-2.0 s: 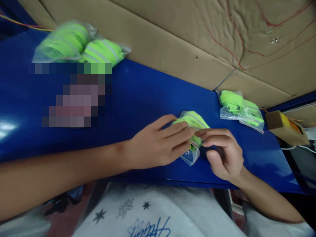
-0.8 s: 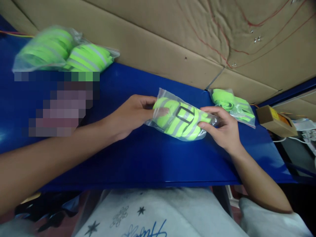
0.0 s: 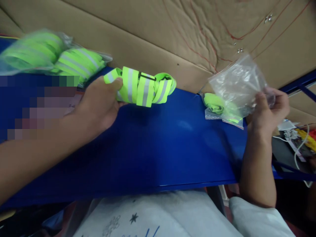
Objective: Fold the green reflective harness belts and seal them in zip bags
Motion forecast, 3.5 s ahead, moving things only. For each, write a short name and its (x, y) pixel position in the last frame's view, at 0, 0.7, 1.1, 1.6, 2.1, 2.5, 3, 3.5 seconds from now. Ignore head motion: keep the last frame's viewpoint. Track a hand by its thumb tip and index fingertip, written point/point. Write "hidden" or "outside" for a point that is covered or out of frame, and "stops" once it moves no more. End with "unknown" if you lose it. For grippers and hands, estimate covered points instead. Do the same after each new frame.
green reflective harness belt: (142, 88) (151, 101) (172, 130) (176, 122) (177, 121) (175, 118) (174, 120) (178, 132)
clear plastic zip bag: (239, 84) (230, 106) stops
left hand: (130, 81)/(126, 75) (140, 92)/(139, 90) (158, 105)/(153, 101) (161, 118)/(161, 97) (160, 106)/(158, 109) (164, 136)/(181, 124) (147, 122)/(158, 105) (171, 142)/(176, 133)
right hand: (255, 95)/(264, 91) (255, 102)/(264, 99) (173, 151)/(183, 114) (198, 126)/(198, 106) (204, 123)/(198, 119) (185, 135)/(175, 121) (192, 134)/(189, 129) (178, 145)/(176, 128)

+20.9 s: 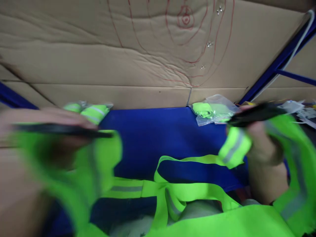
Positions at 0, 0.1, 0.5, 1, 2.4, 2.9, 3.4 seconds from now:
green reflective harness belt: (170, 197) (169, 197) (163, 192) (169, 189) hidden (180, 99) (181, 121)
right hand: (226, 121)/(221, 124) (205, 131)/(207, 134) (186, 142)/(190, 149) (180, 150)/(192, 157) unknown

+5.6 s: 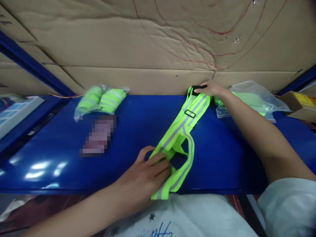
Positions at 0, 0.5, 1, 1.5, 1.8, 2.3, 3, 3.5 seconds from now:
green reflective harness belt: (179, 135) (155, 141) (161, 131) (165, 132) (173, 129) (163, 150) (163, 149) (165, 153)

